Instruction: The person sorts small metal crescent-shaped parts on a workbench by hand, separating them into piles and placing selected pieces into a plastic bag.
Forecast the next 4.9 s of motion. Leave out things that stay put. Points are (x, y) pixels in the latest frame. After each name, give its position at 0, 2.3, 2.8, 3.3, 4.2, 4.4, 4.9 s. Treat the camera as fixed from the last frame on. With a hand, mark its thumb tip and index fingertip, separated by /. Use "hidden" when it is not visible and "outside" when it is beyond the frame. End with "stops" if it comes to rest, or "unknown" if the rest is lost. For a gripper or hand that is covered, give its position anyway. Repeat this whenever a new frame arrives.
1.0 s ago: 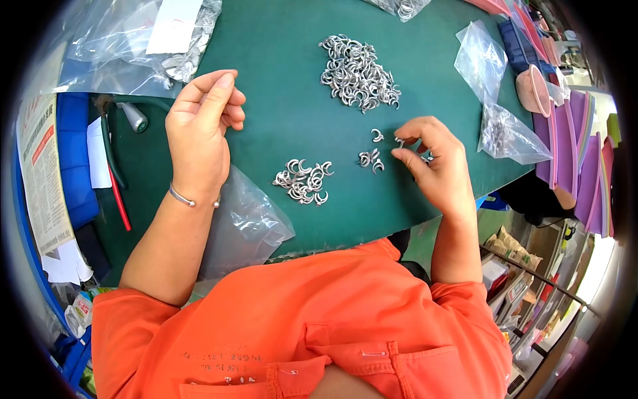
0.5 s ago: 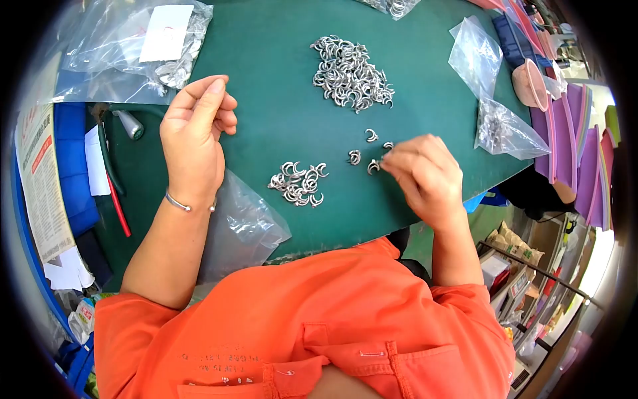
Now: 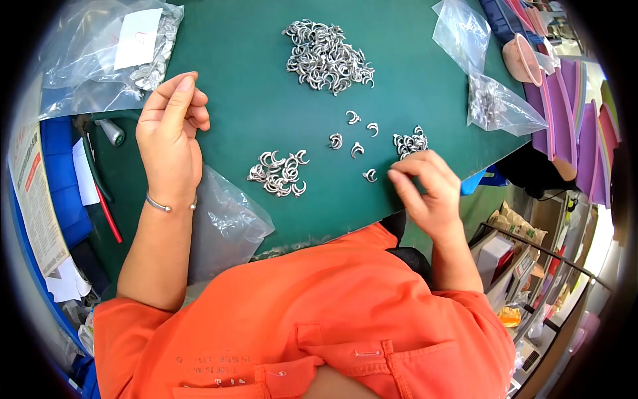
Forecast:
silver crescent metal part: (353, 118) (353, 118) (353, 118) (353, 118) (353, 118) (370, 125) (375, 139)
silver crescent metal part: (336, 141) (353, 149) (362, 140) (341, 159) stops
right hand: (392, 175)/(396, 170) (358, 153)/(356, 135) (364, 146)/(366, 133) (364, 121)/(356, 115) (375, 128)/(369, 122) (378, 130)/(381, 122) (388, 140)/(390, 139)

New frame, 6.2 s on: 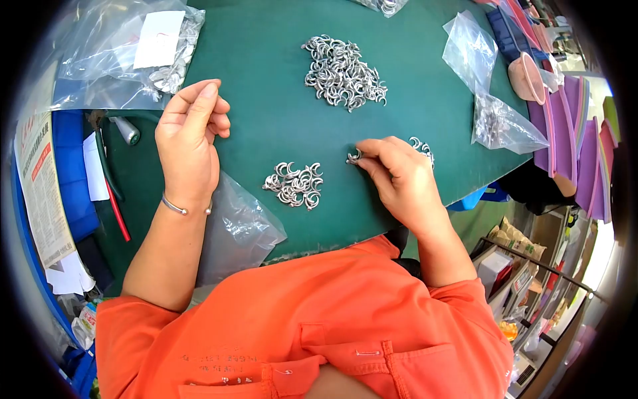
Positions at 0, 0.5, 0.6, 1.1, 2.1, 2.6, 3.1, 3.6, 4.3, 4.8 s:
silver crescent metal part: (354, 156) (360, 165) (357, 167) (330, 144) (312, 131) (308, 122) stops
left hand: (208, 87)/(217, 82) (208, 87)/(217, 81) (212, 89)/(221, 83) (308, 157)/(311, 131) (305, 125)/(312, 119) (255, 77)/(256, 72) (243, 67)/(244, 64) stops
right hand: (366, 163)/(365, 154) (366, 166)/(365, 154) (367, 172)/(366, 161) (340, 142)/(338, 136) (348, 142)/(350, 142) (336, 143)/(332, 132) (383, 138)/(379, 132) (327, 155)/(319, 146) (325, 138)/(322, 130) (390, 148)/(393, 143)

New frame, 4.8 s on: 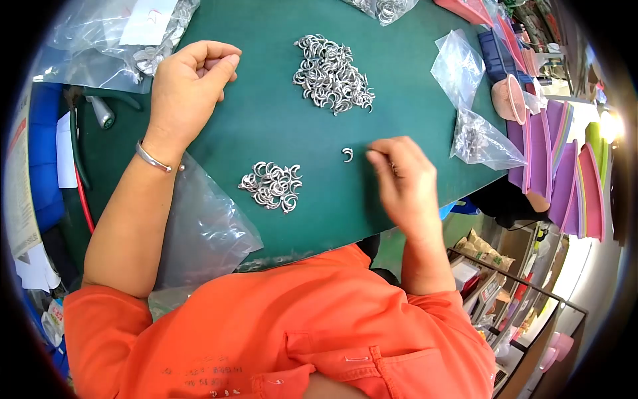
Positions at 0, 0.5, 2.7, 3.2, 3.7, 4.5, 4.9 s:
silver crescent metal part: hidden hidden (353, 125) (312, 119) (308, 131) (309, 123) (305, 128)
left hand: (234, 58)/(237, 54) (233, 58)/(235, 53) (234, 58)/(235, 54) (292, 131)/(301, 103) (298, 138)/(297, 118) (299, 127)/(309, 107) (300, 141)/(305, 119)
right hand: (374, 155)/(377, 150) (404, 159)/(406, 153) (397, 153)/(393, 145) (323, 122)/(330, 112) (309, 140)/(327, 118) (314, 131)/(321, 125) (314, 129)/(320, 127)

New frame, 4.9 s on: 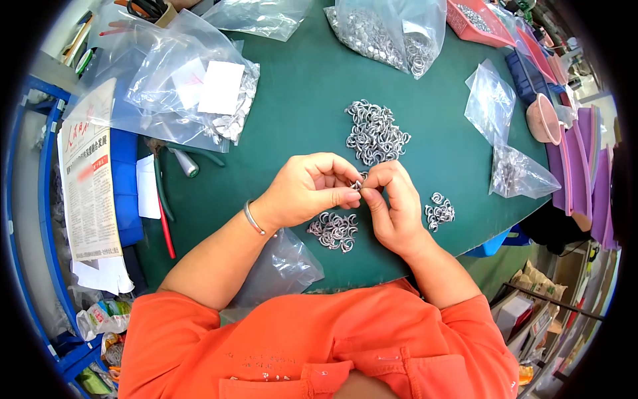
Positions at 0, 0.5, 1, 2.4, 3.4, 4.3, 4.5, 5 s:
silver crescent metal part: (357, 186) hidden hidden (372, 217) stops
left hand: (353, 197)/(356, 179) (356, 203)/(355, 180) (355, 201)/(356, 187) (345, 197)/(347, 195) (335, 174)/(337, 168) (331, 161)/(332, 156) stops
right hand: (363, 187)/(368, 186) (359, 193)/(358, 189) (368, 193)/(362, 189) (379, 214)/(372, 210) (402, 195)/(395, 185) (423, 192)/(417, 186) (420, 198)/(422, 194) (386, 206)/(389, 199)

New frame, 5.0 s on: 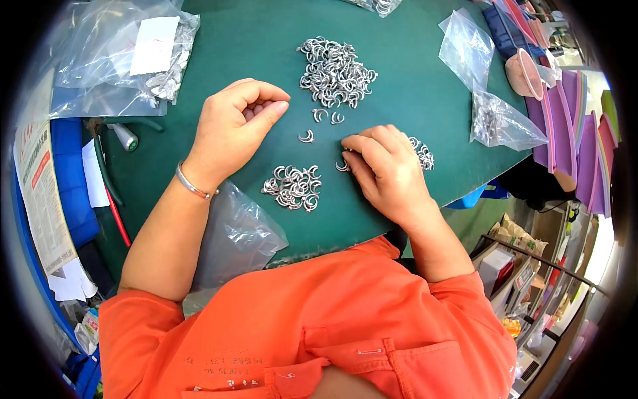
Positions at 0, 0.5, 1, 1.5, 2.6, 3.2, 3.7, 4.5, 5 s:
silver crescent metal part: (347, 150) (373, 166) (373, 162) (370, 168) hidden hidden hidden hidden hidden
right hand: (354, 154)/(357, 145) (395, 167)/(393, 162) (379, 170)/(380, 163) (377, 174)/(381, 167) (357, 167)/(358, 160) (425, 158)/(426, 153) (371, 152)/(373, 146) (349, 144)/(344, 141) (348, 163)/(349, 159)

